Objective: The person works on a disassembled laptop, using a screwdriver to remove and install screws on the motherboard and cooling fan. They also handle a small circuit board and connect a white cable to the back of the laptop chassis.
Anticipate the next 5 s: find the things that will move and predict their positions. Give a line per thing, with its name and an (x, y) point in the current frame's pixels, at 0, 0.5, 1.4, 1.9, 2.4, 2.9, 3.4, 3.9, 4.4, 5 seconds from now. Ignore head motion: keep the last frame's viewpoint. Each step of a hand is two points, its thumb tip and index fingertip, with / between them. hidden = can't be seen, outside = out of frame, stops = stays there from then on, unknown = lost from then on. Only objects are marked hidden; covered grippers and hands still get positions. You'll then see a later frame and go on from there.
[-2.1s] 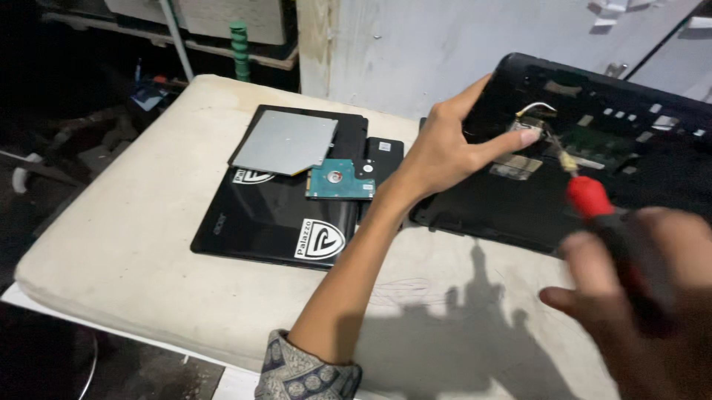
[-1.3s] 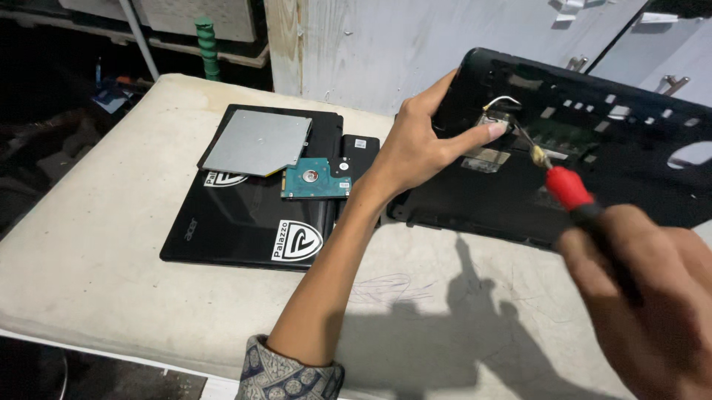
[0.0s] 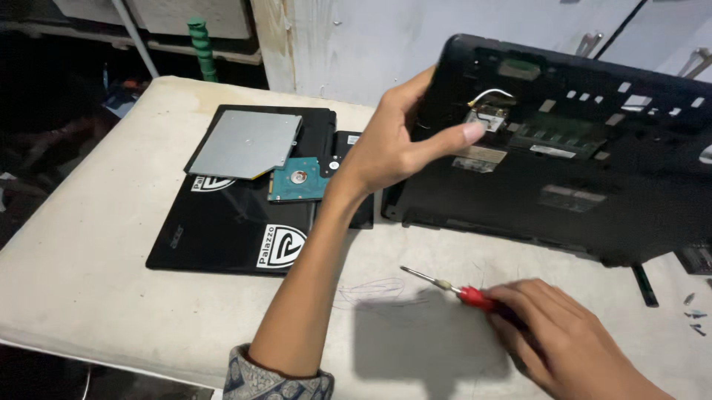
black laptop chassis: (556, 158) (545, 153) (533, 149) (532, 146) (531, 148) (533, 149) (531, 149) (532, 149) (526, 154) (520, 154)
left hand: (479, 128)/(489, 73) (479, 112)/(476, 97) (486, 112)/(478, 106) (485, 116)/(479, 98) (491, 115)/(479, 105) (488, 117)/(475, 113) (480, 117)/(476, 108) (488, 115)/(478, 105) (485, 113)/(477, 107) (484, 113)/(475, 110)
right hand: (491, 325)/(483, 291) (489, 128)/(510, 120) (509, 123)/(521, 127) (523, 110)/(540, 117) (504, 117)/(521, 116) (493, 111)/(511, 123) (503, 101)/(518, 119) (501, 104)/(503, 113) (515, 116)/(524, 104) (512, 117)/(515, 106)

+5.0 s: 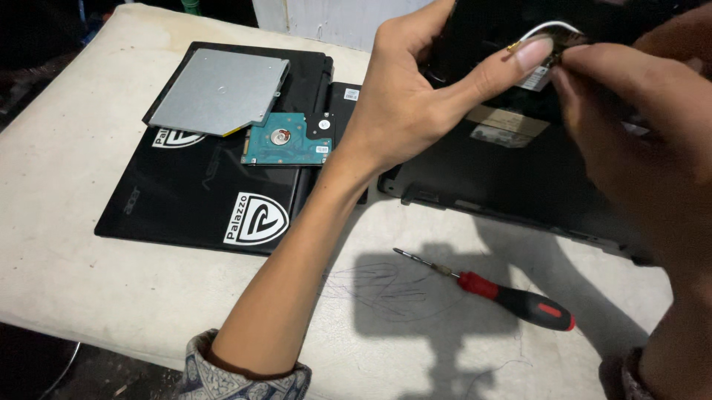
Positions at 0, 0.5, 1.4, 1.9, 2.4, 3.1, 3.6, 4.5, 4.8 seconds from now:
black laptop chassis: (578, 122) (564, 122) (561, 120) (571, 119) (570, 122) stops
left hand: (535, 53)/(517, 51) (534, 56)/(529, 32) (533, 53)/(529, 23) (535, 59)/(531, 19) (536, 57)/(531, 26) (520, 64)/(498, 61) (518, 64)/(502, 59) (520, 72)/(513, 49) (517, 71)/(510, 47)
right hand: (562, 68)/(571, 52) (562, 67)/(574, 66) (626, 55)/(604, 67) (576, 70)/(553, 77) (573, 55)/(541, 69) (581, 57)/(560, 71) (584, 59)/(569, 71) (578, 59)/(551, 67) (579, 55)/(536, 77)

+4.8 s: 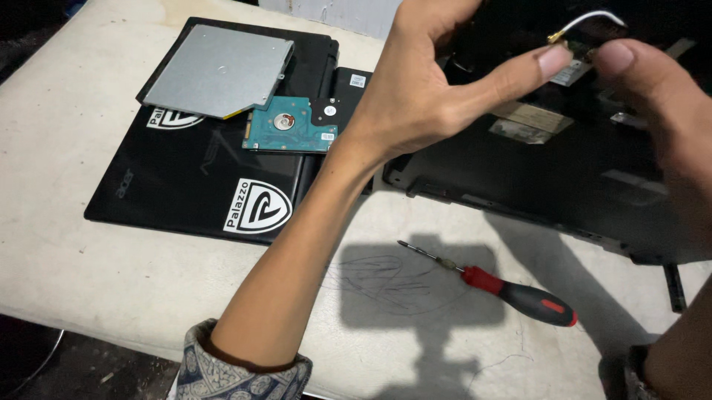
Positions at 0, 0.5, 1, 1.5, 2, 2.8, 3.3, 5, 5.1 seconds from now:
left hand: (556, 55)/(547, 30) (559, 50)/(561, 22) (553, 62)/(536, 45) (547, 54)/(532, 53) (569, 43)/(569, 20) (565, 44)/(556, 33) (566, 42)/(562, 29) (570, 44)/(555, 31) (570, 46)/(549, 39)
right hand: (610, 44)/(558, 67) (578, 94)/(552, 98) (574, 79)/(559, 72) (607, 40)/(643, 38) unknown

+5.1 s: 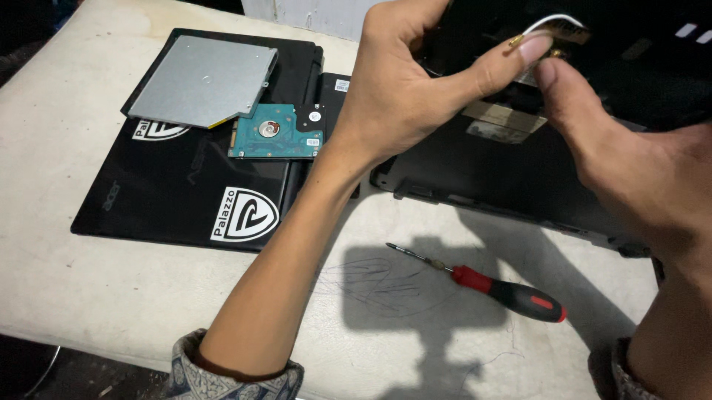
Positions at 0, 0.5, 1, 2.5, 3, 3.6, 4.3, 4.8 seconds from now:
left hand: (534, 47)/(515, 41) (541, 48)/(525, 32) (530, 50)/(514, 46) (517, 60)/(495, 62) (491, 59)/(472, 69) (499, 50)/(486, 64) (506, 56)/(496, 51) (515, 57)/(504, 52)
right hand: (546, 57)/(585, 20) (561, 65)/(564, 73) (571, 50)/(574, 49) (602, 43)/(619, 42) (582, 34)/(543, 26) (529, 44)/(590, 13) (554, 44)/(526, 40) (566, 38)/(541, 36)

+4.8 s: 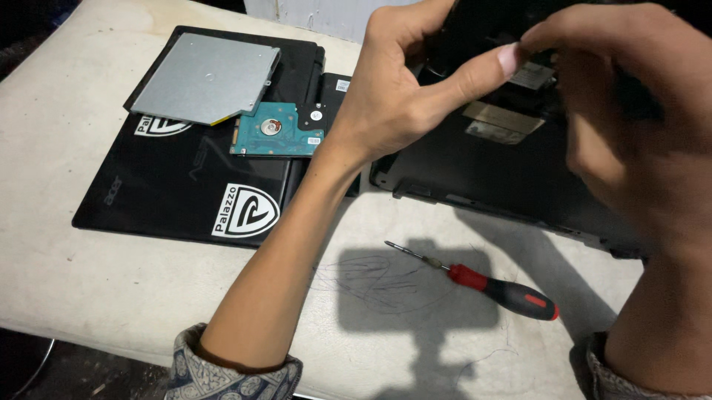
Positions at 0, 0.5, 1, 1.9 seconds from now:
left hand: (515, 60)/(504, 54) (518, 48)/(495, 64) (520, 45)/(494, 69) (521, 44)/(506, 58)
right hand: (562, 42)/(540, 40) (526, 60)/(560, 32) (523, 48)/outside (537, 40)/(597, 14)

